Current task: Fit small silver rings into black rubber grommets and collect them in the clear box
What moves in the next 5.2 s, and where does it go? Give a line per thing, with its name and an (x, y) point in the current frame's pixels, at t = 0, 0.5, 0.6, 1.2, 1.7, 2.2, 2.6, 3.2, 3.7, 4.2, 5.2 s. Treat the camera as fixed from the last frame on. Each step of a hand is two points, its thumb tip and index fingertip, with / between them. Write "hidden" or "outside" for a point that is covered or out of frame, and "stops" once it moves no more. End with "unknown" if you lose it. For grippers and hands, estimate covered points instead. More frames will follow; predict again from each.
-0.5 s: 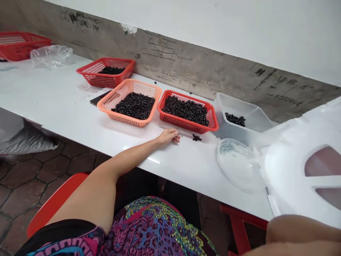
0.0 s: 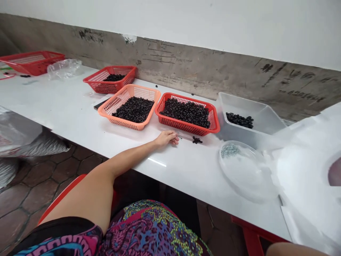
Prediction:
left hand: (179, 134)/(178, 136) (179, 137)/(178, 136) (180, 138)/(179, 137) (181, 137)/(181, 138) (179, 139)/(180, 140) (183, 102)/(183, 101) (149, 102)/(146, 98) (184, 116)/(186, 105) (185, 119)/(184, 117) (180, 113)/(179, 114) (170, 131)/(169, 130)

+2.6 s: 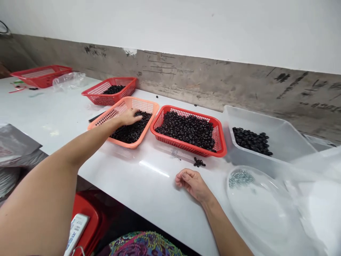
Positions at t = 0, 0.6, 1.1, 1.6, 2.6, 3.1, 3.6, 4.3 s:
left hand: (143, 117)/(140, 112) (181, 133)/(184, 120) (183, 136)/(182, 132) (178, 128)/(177, 128) (165, 150)/(165, 147) (164, 152)/(165, 147) (165, 156)/(165, 144) (154, 155)/(163, 145)
right hand: (182, 174)/(179, 178) (183, 173)/(180, 178) (182, 174)/(179, 180) (182, 175)/(180, 180) (182, 175)/(179, 179) (184, 181)/(180, 180) (193, 150)/(193, 146) (194, 163)/(189, 158)

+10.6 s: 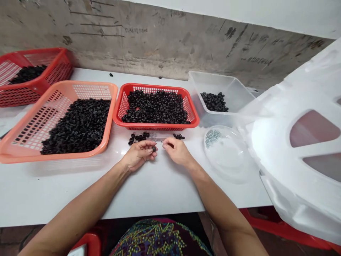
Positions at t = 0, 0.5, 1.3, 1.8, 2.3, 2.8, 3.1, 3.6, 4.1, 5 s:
small black plug: hidden hidden hidden hidden hidden (169, 143) (161, 148) (161, 149) (159, 150) (157, 152)
small silver ring: (163, 144) (162, 150) (158, 151) hidden hidden hidden hidden hidden hidden hidden
left hand: (155, 150)/(156, 145) (153, 150)/(155, 144) (158, 151)/(158, 148) (155, 151)/(157, 146) (154, 150)/(155, 146) (155, 150)/(155, 146) (156, 150)/(155, 146) (158, 151)/(157, 147) (157, 152)/(157, 149) (154, 154)/(159, 152)
right hand: (165, 145)/(164, 148) (162, 149)/(162, 152) (160, 151)/(161, 155) (181, 137)/(178, 137) (184, 138)/(181, 135) (170, 143)/(168, 140) (163, 148)/(160, 145) (163, 150)/(162, 149) (163, 151)/(159, 153) (161, 153)/(157, 156)

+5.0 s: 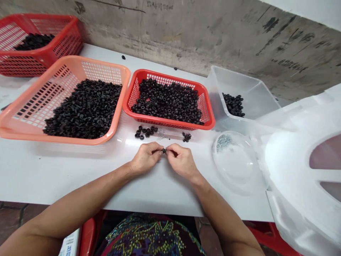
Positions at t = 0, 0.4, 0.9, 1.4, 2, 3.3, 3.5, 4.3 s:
black rubber grommet: hidden hidden hidden hidden hidden hidden (142, 137) (159, 143)
left hand: (161, 152)/(166, 151) (161, 153)/(164, 155) (160, 153)/(162, 153) (163, 152)/(169, 152) (169, 157)/(168, 141) (141, 134)/(144, 129) (146, 136)/(147, 131) (157, 144)/(161, 142)
right hand: (169, 152)/(164, 155) (166, 152)/(163, 154) (165, 152)/(163, 154) (167, 153)/(163, 149) (164, 156)/(157, 151) (194, 132)/(190, 127) (178, 140)/(174, 140) (172, 138)/(168, 139)

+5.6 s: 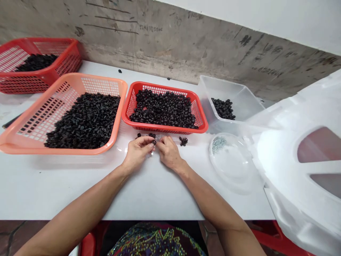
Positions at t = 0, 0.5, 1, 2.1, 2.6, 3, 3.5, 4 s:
black rubber grommet: (154, 142) (159, 148) stops
small black plug: hidden hidden hidden hidden (182, 144) (165, 150) (164, 150) (162, 150)
small silver ring: (157, 142) (163, 145) (161, 148) hidden hidden hidden hidden hidden
left hand: (156, 144)/(155, 139) (160, 149)/(159, 146) (161, 151)/(160, 147) (160, 151)/(159, 148) (160, 151)/(160, 146) (161, 151)/(161, 147) (161, 153)/(161, 148) (157, 151)/(161, 148)
right hand: (159, 145)/(156, 147) (166, 144)/(164, 143) (163, 147)/(159, 147) unknown

